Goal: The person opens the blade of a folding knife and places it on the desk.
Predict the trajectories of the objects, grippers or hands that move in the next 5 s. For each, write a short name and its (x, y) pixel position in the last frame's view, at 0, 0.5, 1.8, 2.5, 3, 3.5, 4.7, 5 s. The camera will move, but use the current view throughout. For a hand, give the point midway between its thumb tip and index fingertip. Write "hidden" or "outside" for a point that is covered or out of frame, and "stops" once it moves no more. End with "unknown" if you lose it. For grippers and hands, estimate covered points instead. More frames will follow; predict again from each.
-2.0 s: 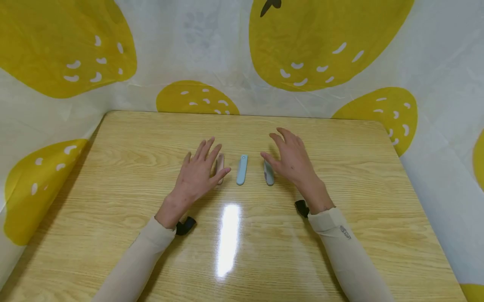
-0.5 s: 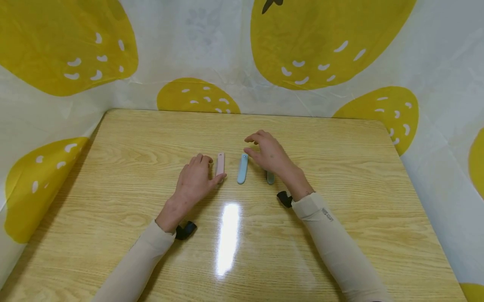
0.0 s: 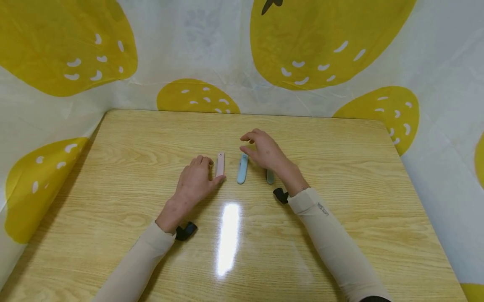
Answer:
pink folding knife: (221, 166) (221, 166) (221, 166) (219, 166) (217, 163) (217, 156) (214, 153) (212, 154)
left hand: (222, 173) (222, 174) (221, 176) (221, 176) (217, 174) (212, 164) (210, 148) (209, 146)
right hand: (245, 144) (238, 145) (228, 147) (226, 151) (229, 150) (233, 146) (229, 155) (227, 157)

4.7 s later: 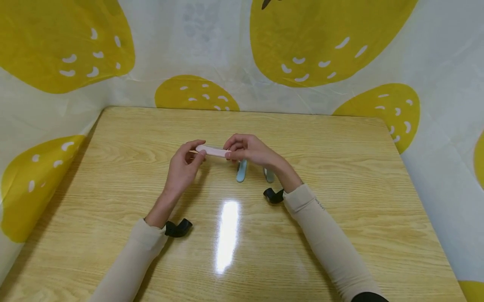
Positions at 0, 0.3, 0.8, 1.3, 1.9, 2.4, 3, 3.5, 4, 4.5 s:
pink folding knife: (213, 151) (212, 152) (209, 153) (213, 160) (213, 161) (212, 160) (211, 160) (213, 160) stops
left hand: (209, 146) (208, 144) (205, 143) (211, 146) (210, 149) (209, 148) (206, 152) (213, 158) (215, 162) (213, 164)
right hand: (229, 153) (227, 155) (221, 156) (218, 154) (221, 152) (223, 148) (227, 143) (230, 141) (235, 140) (240, 135)

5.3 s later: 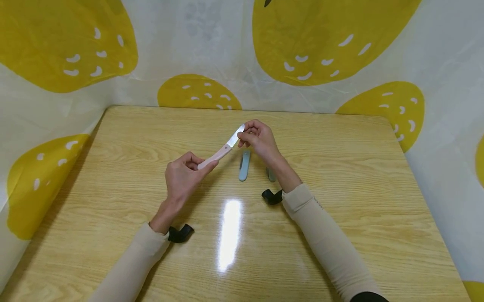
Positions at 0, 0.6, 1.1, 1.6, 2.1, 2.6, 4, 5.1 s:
pink folding knife: (216, 157) (215, 157) (214, 158) (213, 159) (210, 161) (208, 165) (208, 168) (210, 159)
left hand: (214, 164) (215, 166) (216, 168) (215, 170) (212, 173) (210, 177) (209, 181) (228, 172)
right hand: (244, 133) (241, 132) (234, 124) (228, 123) (223, 127) (219, 133) (218, 141) (243, 137)

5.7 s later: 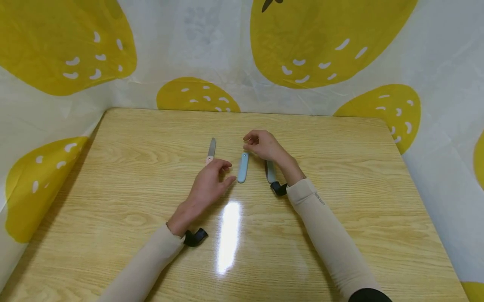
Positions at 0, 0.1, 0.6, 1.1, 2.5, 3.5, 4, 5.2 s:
light blue folding knife: (243, 167) (243, 167) (243, 167) (243, 167) (242, 156) (234, 157) (234, 159) (234, 164)
left hand: (238, 174) (239, 174) (242, 176) (244, 178) (238, 168) (228, 149) (230, 149) (232, 151)
right hand: (249, 144) (249, 145) (249, 148) (247, 151) (254, 143) (242, 159) stops

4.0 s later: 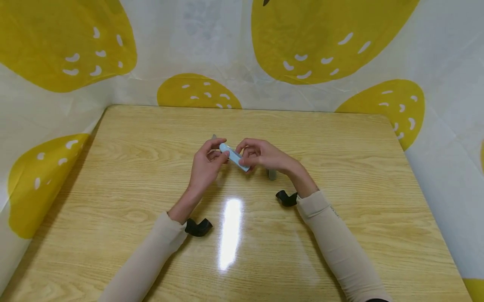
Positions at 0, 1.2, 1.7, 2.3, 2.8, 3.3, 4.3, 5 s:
light blue folding knife: (235, 157) (236, 162) (234, 160) (235, 164) (232, 162) (234, 165) (236, 168) (235, 169)
left hand: (232, 147) (233, 148) (232, 148) (234, 151) (228, 151) (231, 152) (235, 165) (231, 172)
right hand: (242, 159) (242, 156) (243, 154) (241, 154) (246, 149) (246, 149) (250, 149) (254, 144)

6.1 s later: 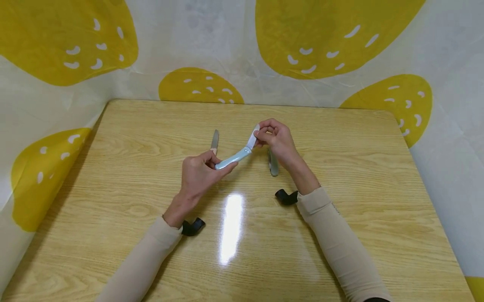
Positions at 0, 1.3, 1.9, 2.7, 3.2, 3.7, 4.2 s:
left hand: (231, 167) (232, 164) (235, 171) (237, 174) stops
right hand: (260, 131) (258, 122) (251, 125) (244, 129) (244, 132) (244, 134) (247, 134)

